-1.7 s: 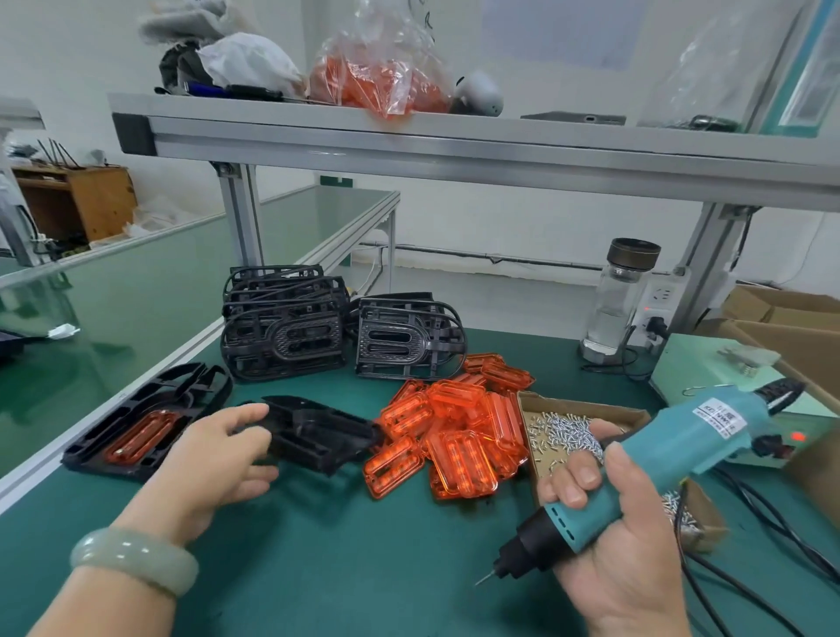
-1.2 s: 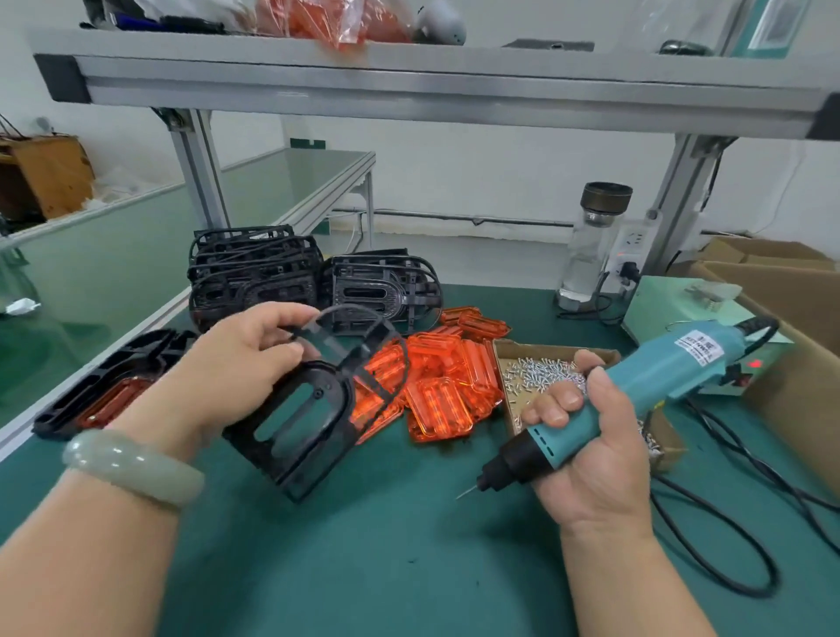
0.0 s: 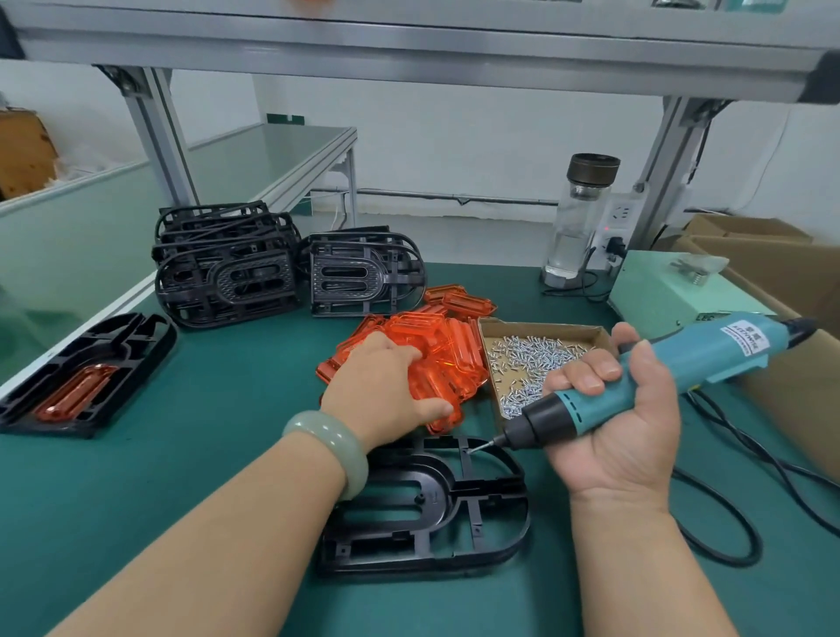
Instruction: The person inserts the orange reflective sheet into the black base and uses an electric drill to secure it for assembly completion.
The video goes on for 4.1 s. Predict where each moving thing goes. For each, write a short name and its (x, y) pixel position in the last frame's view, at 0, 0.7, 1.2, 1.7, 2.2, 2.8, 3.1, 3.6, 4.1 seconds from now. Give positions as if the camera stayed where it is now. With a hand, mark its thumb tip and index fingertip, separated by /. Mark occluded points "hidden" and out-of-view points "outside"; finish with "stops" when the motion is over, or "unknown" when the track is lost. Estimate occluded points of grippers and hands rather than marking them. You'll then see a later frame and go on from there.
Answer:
teal electric screwdriver: (646, 377) (635, 372) (627, 366) (619, 363) (621, 373) (624, 377) (621, 376) stops
orange reflector: (409, 374) (425, 376) (436, 356) (419, 332) (426, 352) (427, 368) (417, 378) (339, 393) (385, 497)
left hand: (453, 404)/(417, 346) (402, 376)/(405, 342) (418, 389)/(414, 332) (420, 390)/(416, 327) (433, 416)/(424, 343) (427, 420)/(429, 352) (412, 402)/(421, 347) (332, 379)/(375, 343) (427, 470)/(432, 466)
right hand: (628, 344)/(618, 330) (613, 336)/(603, 323) (610, 332)/(601, 320) (610, 332)/(596, 317) (616, 339)/(603, 325) (615, 342)/(602, 328) (611, 345)/(597, 330) stops

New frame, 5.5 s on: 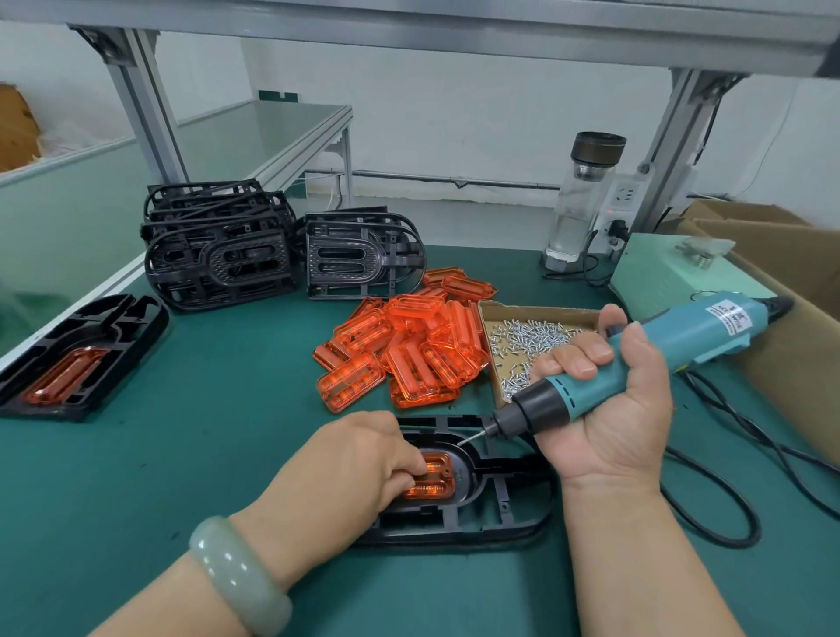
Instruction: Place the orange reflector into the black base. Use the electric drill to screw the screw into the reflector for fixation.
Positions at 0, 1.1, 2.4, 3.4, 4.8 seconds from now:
teal electric screwdriver: (630, 361) (644, 361) (634, 366) (624, 377) (630, 379)
left hand: (422, 466)/(439, 459) (526, 367)/(527, 379) (394, 392)/(400, 373) (439, 412)/(447, 407) (445, 418)/(469, 410)
right hand: (620, 325)/(608, 312) (631, 328)/(619, 315) (622, 331)/(612, 322) (618, 329)/(611, 333) (623, 336)/(618, 333)

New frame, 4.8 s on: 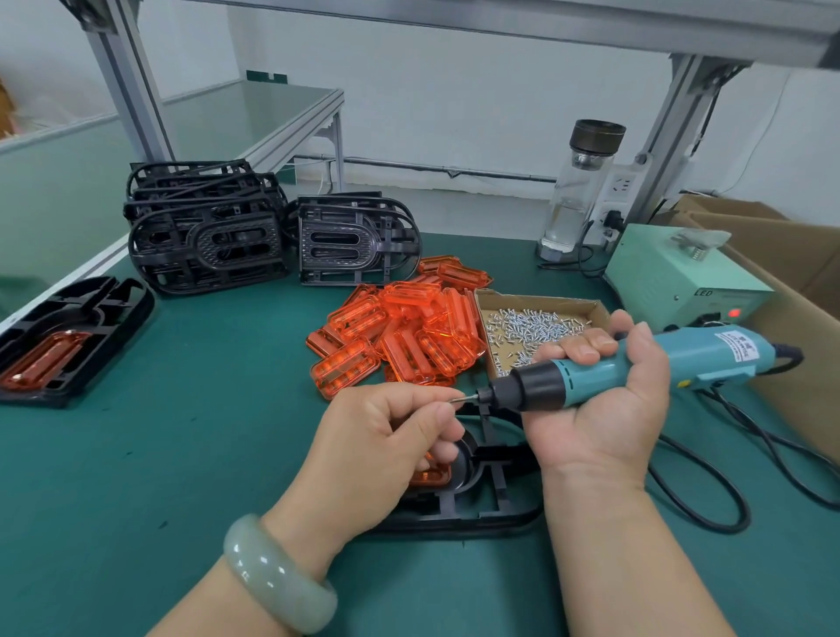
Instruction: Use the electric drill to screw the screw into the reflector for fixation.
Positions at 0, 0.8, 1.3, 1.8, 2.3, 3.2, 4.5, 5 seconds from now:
teal electric screwdriver: (633, 368) (627, 363) (629, 365) (656, 348) (627, 341) (619, 297) (581, 275) (587, 285)
small silver screw: (455, 402) (448, 406) (443, 409) (453, 395) (450, 436) (454, 448) (444, 461) (445, 459)
left hand: (445, 406)/(471, 398) (439, 402)/(451, 424) (443, 413)/(450, 398) (429, 424)/(432, 410) (425, 452)/(441, 442) (422, 452)/(437, 445) (426, 452)/(441, 441) (427, 446)/(438, 437)
right hand: (627, 324)/(621, 322) (609, 320)/(605, 315) (619, 321)/(616, 318) (642, 299)/(640, 305) (582, 301)/(592, 311) (537, 306)/(544, 292) (483, 317)/(483, 289) (488, 319)/(503, 311)

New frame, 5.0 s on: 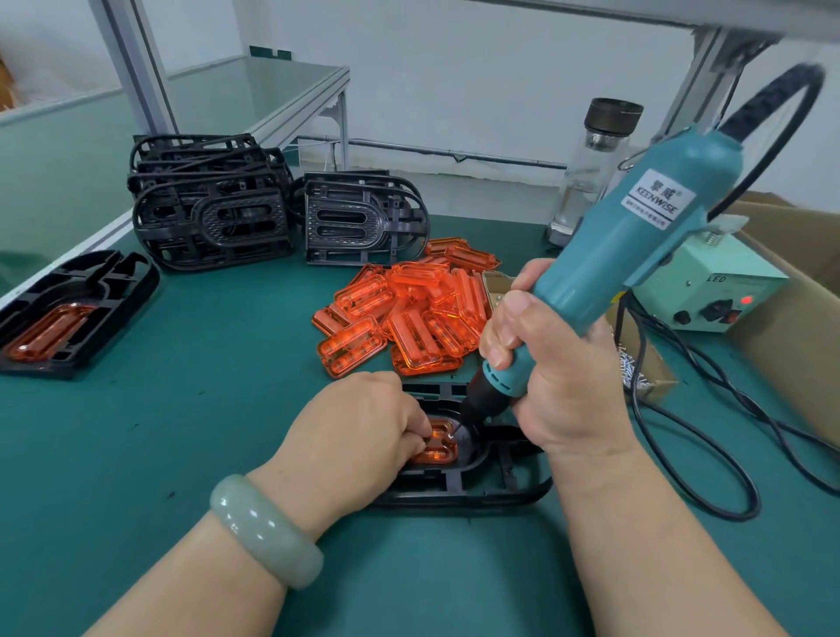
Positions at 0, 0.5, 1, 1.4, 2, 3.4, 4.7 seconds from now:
teal electric screwdriver: (604, 260) (603, 260) (688, 323) (682, 324) (673, 319) (611, 330) (618, 337)
left hand: (433, 423)/(444, 415) (434, 422)/(445, 413) (426, 415)/(431, 426) (516, 305)/(529, 299) (529, 335)/(531, 345) (399, 357)/(410, 342) (434, 382)/(453, 392)
right hand: (500, 295)/(516, 286) (487, 299)/(509, 276) (654, 279)/(654, 279) (640, 283)/(646, 285) (627, 286)/(635, 280) (584, 290)/(574, 285) (627, 287)/(607, 288)

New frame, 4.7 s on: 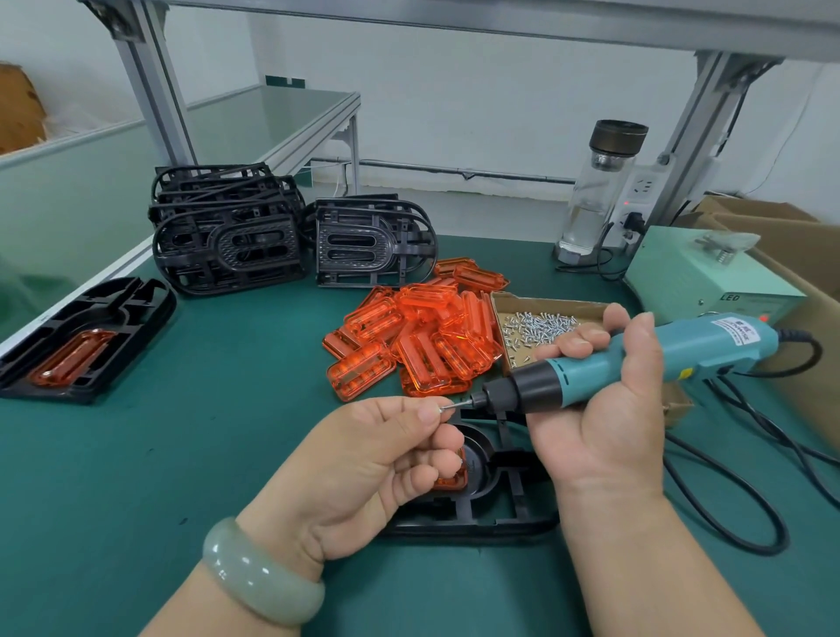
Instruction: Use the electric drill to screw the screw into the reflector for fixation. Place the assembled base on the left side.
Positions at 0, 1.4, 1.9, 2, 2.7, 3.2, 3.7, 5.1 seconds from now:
teal electric screwdriver: (627, 363) (639, 361) (634, 354) (623, 351) (585, 325) (578, 312) (476, 255) (729, 356)
black plastic base: (462, 481) (462, 481) (462, 481) (462, 481) (462, 481) (462, 481) (462, 481) (489, 487)
small silver screw: (446, 407) (449, 405) (431, 434) (423, 442) (409, 464) (407, 470) (404, 480) hidden
left hand: (442, 409)/(461, 420) (445, 402)/(448, 403) (391, 476)/(400, 437) (399, 480)/(405, 436) (418, 492)/(419, 450) (421, 492)/(417, 452) (427, 495)/(412, 463) (492, 531)/(488, 413)
right hand: (636, 312)/(615, 313) (627, 308)/(619, 310) (597, 308)/(592, 313) (580, 307)/(578, 309) (514, 310)/(519, 300) (492, 313)/(497, 298) (382, 324)/(394, 291) (688, 309)/(700, 310)

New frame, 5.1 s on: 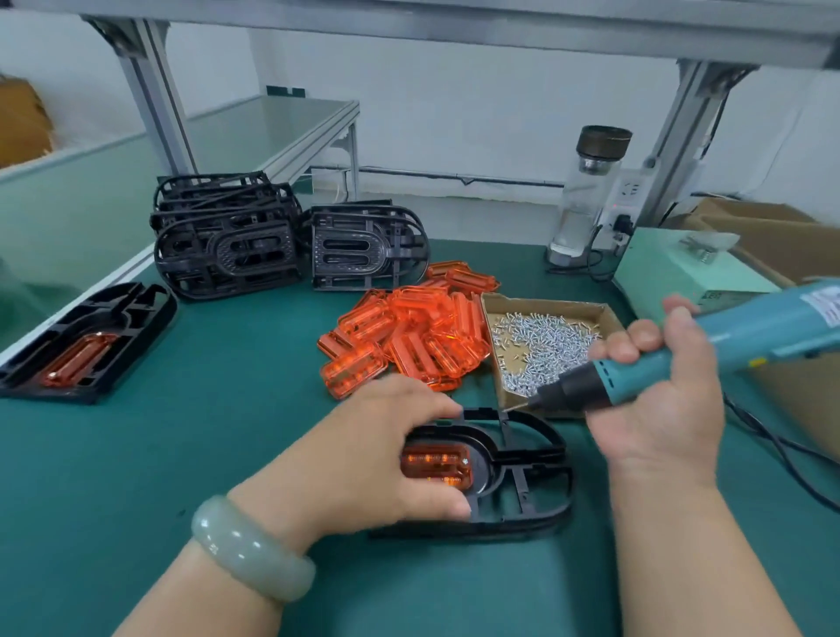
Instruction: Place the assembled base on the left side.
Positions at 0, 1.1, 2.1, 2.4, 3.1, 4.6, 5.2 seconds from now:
teal electric screwdriver: (696, 348) (634, 352) (618, 353) (609, 352) (614, 345) (676, 357) (645, 357)
black plastic base: (470, 475) (98, 323) (87, 332) stops
orange reflector: (433, 466) hidden (72, 351) stops
black plastic base: (369, 247) (369, 247) (369, 247) (369, 247) (370, 245) (436, 413) (432, 446)
left hand: (470, 515)/(471, 406) (157, 327)/(106, 298) (344, 264)/(328, 215) (350, 260)/(351, 194) (360, 243)/(353, 216) (408, 435)/(435, 405) (450, 505)/(465, 445)
right hand: (658, 304)/(669, 304) (598, 322)/(597, 313) (590, 327)/(585, 316) (587, 327)/(577, 315) (588, 320)/(580, 308) (689, 310)/(668, 311) (633, 313)/(621, 312)

